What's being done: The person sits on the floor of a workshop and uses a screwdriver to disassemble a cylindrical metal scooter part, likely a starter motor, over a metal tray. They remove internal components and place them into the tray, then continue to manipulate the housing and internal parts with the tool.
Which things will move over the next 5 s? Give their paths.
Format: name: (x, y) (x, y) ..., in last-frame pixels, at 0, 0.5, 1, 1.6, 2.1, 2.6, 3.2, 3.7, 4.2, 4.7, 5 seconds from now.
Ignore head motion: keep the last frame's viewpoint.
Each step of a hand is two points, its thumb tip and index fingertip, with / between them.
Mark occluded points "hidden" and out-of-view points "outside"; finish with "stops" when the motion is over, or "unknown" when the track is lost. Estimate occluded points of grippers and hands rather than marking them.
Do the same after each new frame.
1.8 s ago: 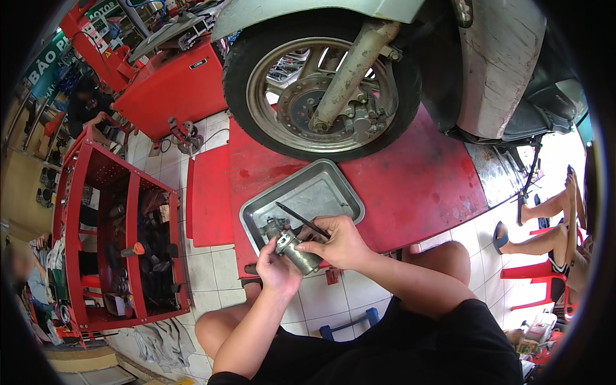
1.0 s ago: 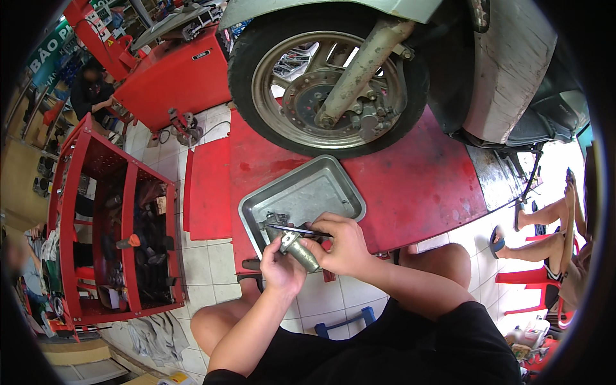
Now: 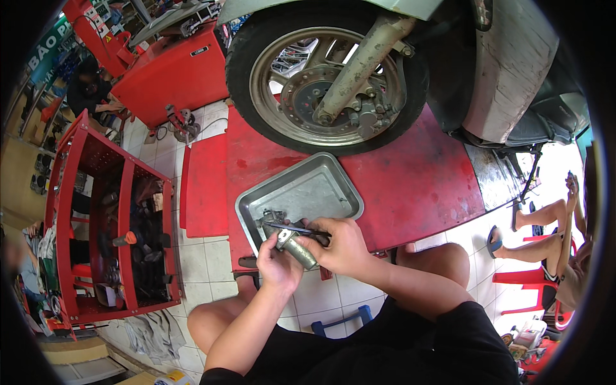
cylindrical metal starter motor: (295, 248) (298, 249) (301, 247) (268, 231) (274, 232) (272, 233) stops
black screwdriver: (299, 229) (301, 224) (305, 227) (310, 230) (307, 232) (303, 239) (301, 241) stops
left hand: (274, 233)/(289, 221) (276, 234)/(290, 221) (277, 235)/(289, 222) (235, 221)/(256, 206) (243, 217)/(260, 209) (245, 219)/(258, 207) (247, 221)/(258, 209) (248, 222)/(259, 211) (246, 223)/(258, 213) stops
right hand: (301, 241)/(310, 227) (301, 240)/(312, 227) (302, 239)/(313, 226) (322, 240)/(332, 229) (321, 242)/(329, 234) (314, 242)/(311, 243) (313, 250)/(312, 243) (311, 256)/(312, 245) (308, 261)/(313, 253) (310, 259)/(314, 247) (315, 260)/(318, 241)

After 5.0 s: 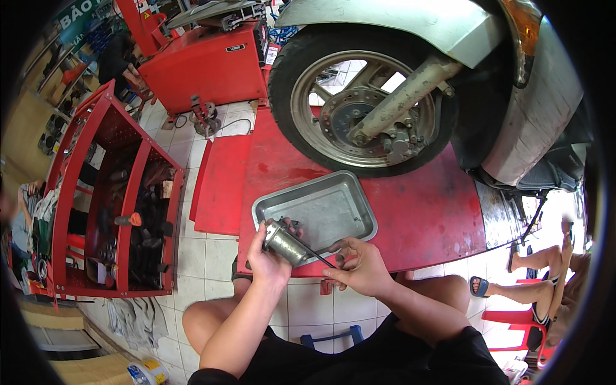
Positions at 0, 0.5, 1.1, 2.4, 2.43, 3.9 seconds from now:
right hand: (326, 273)/(330, 255) (329, 265)/(334, 256) (334, 266)/(337, 255) (335, 264)/(331, 254) (338, 262)/(335, 251) (332, 267)/(332, 250)

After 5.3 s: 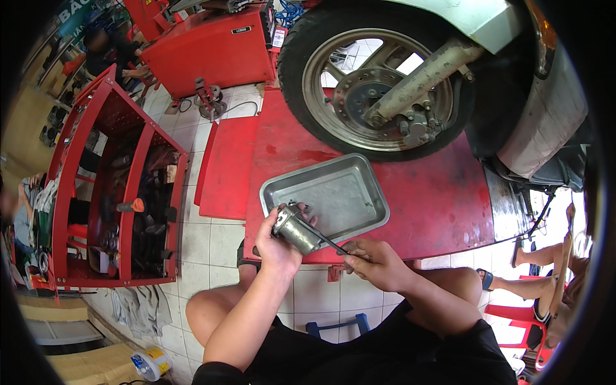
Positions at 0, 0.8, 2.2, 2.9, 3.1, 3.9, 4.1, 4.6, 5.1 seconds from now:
cylindrical metal starter motor: (295, 230) (292, 229) (291, 230) (290, 232) (290, 232) (291, 232) (288, 229) (276, 230) (282, 229)
black screwdriver: (327, 241) (328, 236) (323, 233) (323, 234) (323, 235) (321, 249) (322, 250) (309, 235) (347, 211)
left hand: (273, 211)/(286, 206) (269, 209)/(281, 205) (268, 212)/(278, 207) (265, 215)/(280, 210) (265, 216)/(280, 210) (266, 216)/(280, 208) (261, 212)/(282, 204) (245, 210)/(264, 202) (255, 211)/(270, 204)
right hand: (346, 258)/(342, 253) (353, 257)/(351, 244) (355, 261)/(347, 239) (357, 263)/(344, 238) (357, 263)/(344, 237) (342, 262)/(331, 269) (335, 258)/(327, 266) (326, 252)/(322, 247) (367, 222)/(367, 219)

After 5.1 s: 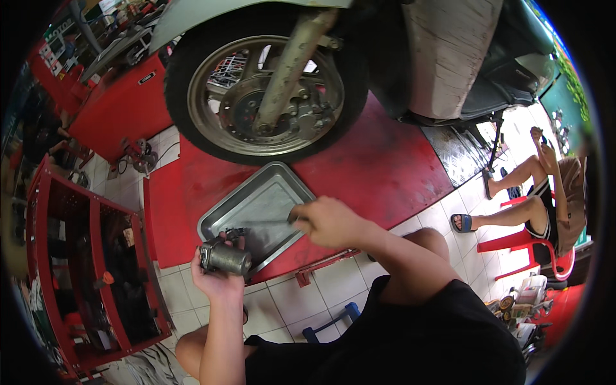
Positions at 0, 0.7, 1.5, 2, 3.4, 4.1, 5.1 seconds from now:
cylindrical metal starter motor: (225, 258) (231, 255) (233, 255) (251, 258) (265, 263) (230, 256) (229, 257)
black screwdriver: (277, 221) (286, 207) (267, 209) (258, 221) (260, 237) (261, 247) (256, 253)
left hand: (196, 251)/(206, 240) (195, 245)/(214, 231) (203, 248)/(221, 232) (220, 247)/(242, 232) (256, 244)/(257, 234) (201, 242)/(222, 238) (199, 245)/(215, 241)
right hand: (299, 225)/(299, 221) (310, 206)/(309, 206) (285, 232)/(282, 225) (268, 249)/(266, 242) (276, 268)/(268, 245) (287, 250)/(281, 241) (288, 257)/(282, 248)

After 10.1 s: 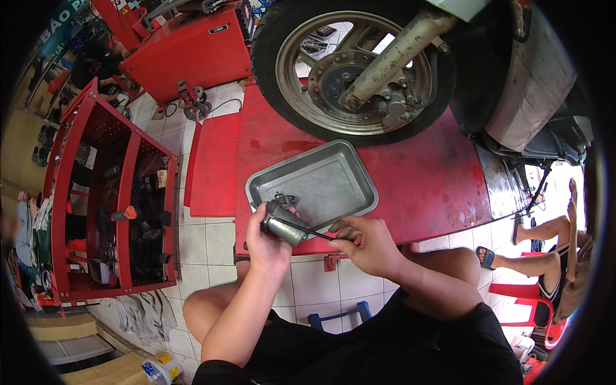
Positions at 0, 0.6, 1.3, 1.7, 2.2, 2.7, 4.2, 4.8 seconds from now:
cylindrical metal starter motor: (285, 223) (284, 224) (285, 227) (285, 227) (284, 227) (285, 228) (300, 222) (297, 224)
black screwdriver: (313, 232) (312, 232) (316, 236) (315, 234) (311, 234) (307, 242) (340, 217) (333, 218)
left hand: (259, 205)/(273, 201) (259, 204)/(273, 201) (261, 206)/(275, 204) (263, 206)/(275, 204) (260, 207)/(274, 204) (261, 211)/(275, 204) (320, 232)/(292, 193) (318, 233)/(285, 193)
right hand: (333, 243)/(334, 229) (332, 247)/(333, 228) (332, 248)/(331, 232) (330, 246)/(332, 231) (329, 244)/(332, 236) (320, 251)/(321, 255) (359, 229)/(359, 222) (353, 236)/(354, 228)

